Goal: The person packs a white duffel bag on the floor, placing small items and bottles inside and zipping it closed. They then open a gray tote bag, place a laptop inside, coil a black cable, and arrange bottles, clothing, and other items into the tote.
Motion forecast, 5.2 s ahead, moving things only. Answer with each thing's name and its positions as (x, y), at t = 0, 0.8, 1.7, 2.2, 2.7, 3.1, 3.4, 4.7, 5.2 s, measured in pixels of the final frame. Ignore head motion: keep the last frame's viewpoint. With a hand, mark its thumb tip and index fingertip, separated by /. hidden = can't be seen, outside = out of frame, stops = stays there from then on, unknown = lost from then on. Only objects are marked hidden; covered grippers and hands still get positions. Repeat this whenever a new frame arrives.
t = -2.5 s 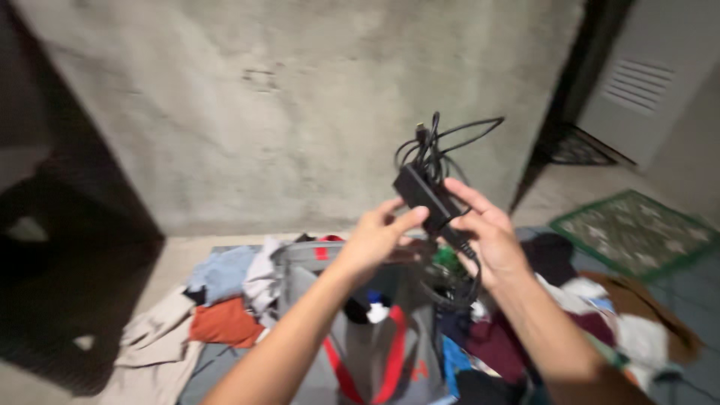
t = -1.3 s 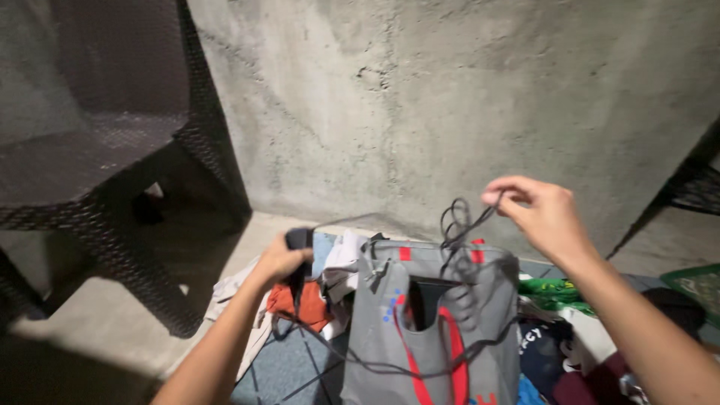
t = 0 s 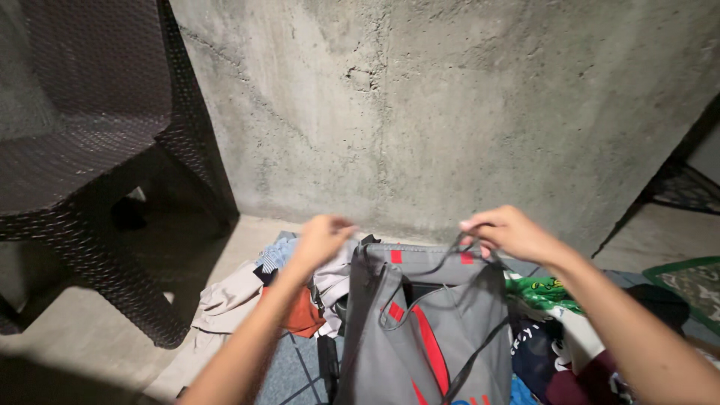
black laptop charger with cable: (416, 272) (413, 212) (435, 199) (395, 200) (436, 204) (398, 179) (415, 167) (447, 172) (460, 228)
left hand: (354, 230)/(349, 227) (344, 207)/(344, 211) (416, 204)/(417, 209) (276, 210)/(279, 214) (442, 214)/(441, 219) (311, 170)/(317, 176) (310, 217)/(330, 199) (433, 147)/(433, 154) (440, 257)/(442, 251)
right hand: (472, 230)/(461, 234) (479, 231)/(493, 227) (448, 211)/(454, 218) (521, 197)/(515, 208) (447, 202)/(444, 210) (495, 195)/(491, 217) (508, 180)/(503, 202) (486, 167)/(460, 187) (459, 179)/(445, 173)

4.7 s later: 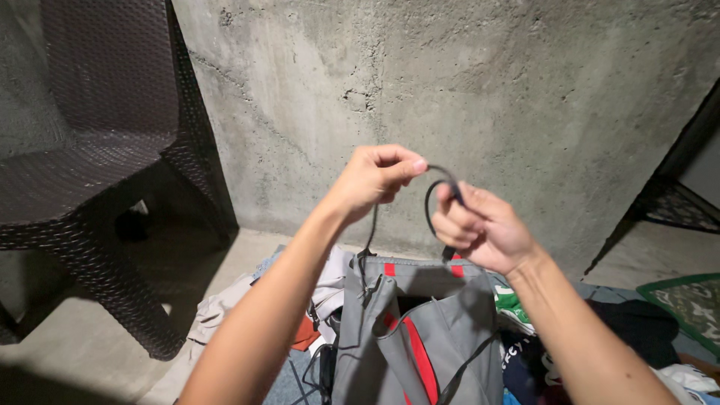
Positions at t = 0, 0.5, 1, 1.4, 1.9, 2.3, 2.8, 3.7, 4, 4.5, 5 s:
black laptop charger with cable: (433, 186) (447, 238) (436, 206) (450, 222) (433, 202) (465, 204) (429, 217) (426, 226) (464, 195) (418, 233) (477, 174)
left hand: (421, 164)/(421, 171) (429, 265)/(431, 260) (414, 205)/(416, 211) (418, 293)/(422, 298) (418, 170)/(416, 178) (435, 273)/(438, 270) (413, 178)/(411, 187) (396, 220)/(404, 216) (409, 269)/(420, 268) (405, 210)/(397, 212) (402, 250)/(396, 266)
right hand: (466, 182)/(443, 199) (446, 193)/(434, 188) (473, 180)/(450, 181) (487, 166)/(472, 151) (456, 180)/(419, 193) (480, 164)/(465, 148) (452, 198)/(424, 210) (449, 203)/(425, 224) (496, 164)/(469, 152) (423, 213)/(397, 233) (516, 146)/(479, 132)

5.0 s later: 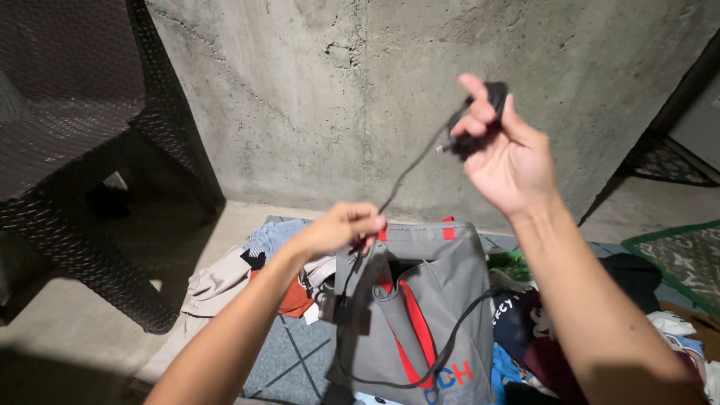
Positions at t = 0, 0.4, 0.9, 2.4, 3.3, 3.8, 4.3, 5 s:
black laptop charger with cable: (467, 133) (409, 191) (414, 198) (401, 214) (386, 216) (349, 213) (329, 213) (361, 257)
left hand: (387, 220)/(382, 236) (400, 193)/(394, 196) (389, 183)/(397, 178) (406, 207)/(396, 155) (385, 195)/(388, 205) (344, 179)/(342, 191) (299, 185)/(299, 198) (337, 241)/(346, 236)
right hand: (510, 99)/(469, 84) (409, 178)/(392, 180) (442, 158)/(431, 194) (408, 162)/(395, 188) (425, 168)/(425, 166) (371, 320)/(367, 297) (407, 245)/(416, 254) (429, 229)/(427, 225)

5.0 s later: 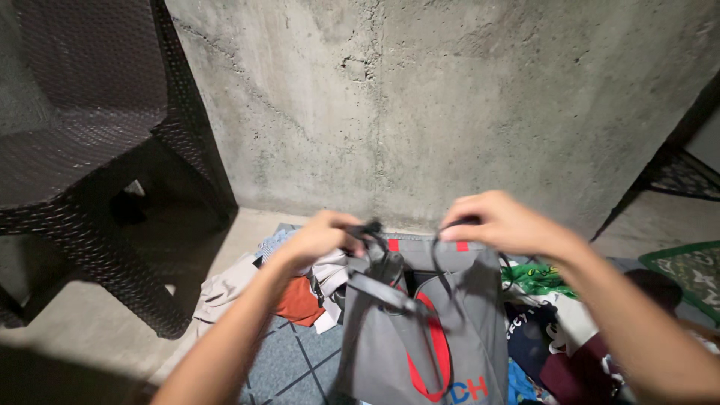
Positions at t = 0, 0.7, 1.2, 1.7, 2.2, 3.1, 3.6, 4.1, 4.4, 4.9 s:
black laptop charger with cable: (380, 264) (400, 258) (387, 251) (402, 251) (415, 267) (418, 236) (419, 237) (425, 249) (423, 242) (414, 243)
left hand: (356, 248)/(364, 244) (400, 251)/(411, 215) (382, 230)/(379, 197) (420, 239)/(422, 212) (424, 267)/(419, 211) (426, 239)/(419, 214) (423, 237)/(424, 219) (436, 243)/(423, 223) (429, 232)/(420, 216) (424, 225)/(421, 220)
right hand: (449, 238)/(447, 234) (407, 241)/(408, 231) (427, 255)/(421, 243) (417, 266)/(417, 262) (411, 214)/(417, 219) (433, 236)/(425, 221) (434, 240)/(430, 226) (424, 223)/(430, 210) (423, 214)/(429, 202) (424, 214)/(421, 207)

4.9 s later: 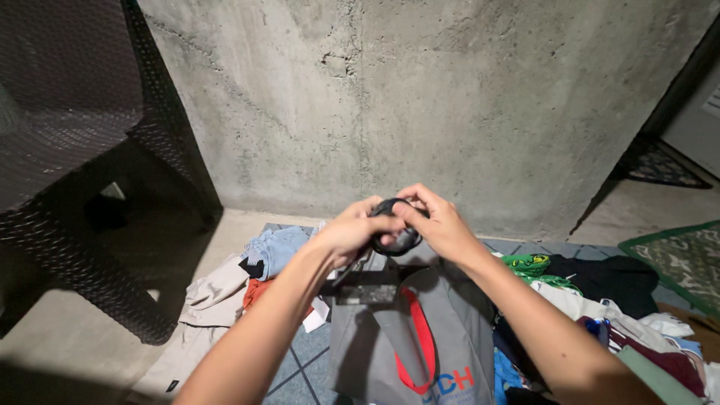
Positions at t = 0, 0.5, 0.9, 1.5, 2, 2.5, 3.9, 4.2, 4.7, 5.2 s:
black laptop charger with cable: (391, 239) (381, 230) (393, 199) (386, 225) (373, 202) (402, 248) (374, 213) (392, 194) (466, 210) (442, 223)
left hand: (401, 220)/(398, 215) (373, 196)/(376, 178) (399, 187)/(387, 150) (374, 186)/(382, 170) (377, 198)/(382, 177) (414, 242)/(411, 187) (389, 211)/(384, 194) (409, 197)/(400, 176) (472, 213)/(448, 197) (443, 226)/(420, 207)
right hand: (401, 209)/(398, 202) (429, 243)/(418, 216) (409, 231)/(416, 224) (422, 210)/(421, 211) (396, 243)/(403, 231) (407, 196)/(395, 182) (417, 244)/(404, 227) (468, 307)/(447, 297) (520, 370)/(492, 357) (448, 249)/(451, 252)

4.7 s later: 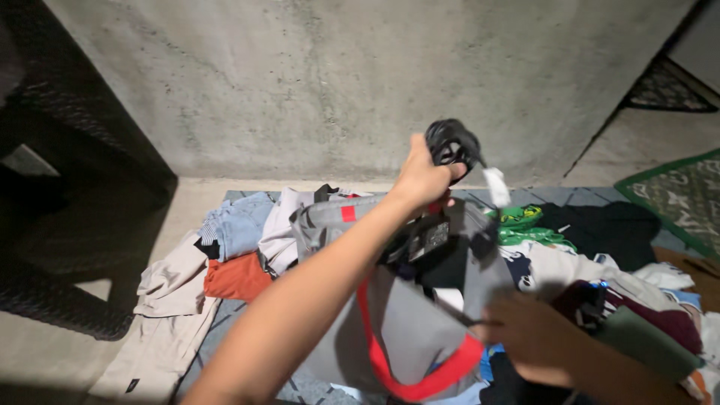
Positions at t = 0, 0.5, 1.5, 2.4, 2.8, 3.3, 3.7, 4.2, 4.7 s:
black laptop charger with cable: (450, 166) (421, 184) (393, 182) (433, 189) (406, 213) (357, 244) (358, 283) (358, 274) (378, 246)
gray tote bag with red handles: (399, 301) (397, 297) (397, 297) (397, 297) (372, 292) (368, 274) (368, 274) (368, 282) (387, 279)
left hand: (457, 171)/(428, 152) (426, 185)/(397, 163) (396, 163)/(403, 170) (350, 238)/(365, 210) (283, 324)/(290, 321) (295, 315)/(298, 313) (295, 306)/(300, 303) (291, 295)/(302, 292) (290, 241)/(285, 240)
right hand: (512, 347)/(481, 334) (428, 218)/(433, 220) (405, 168)/(393, 172) (440, 163)/(435, 159) (405, 199)/(401, 192) (353, 224)/(351, 224) (350, 267)/(355, 251) (357, 256)/(363, 232) (464, 228)/(459, 213)

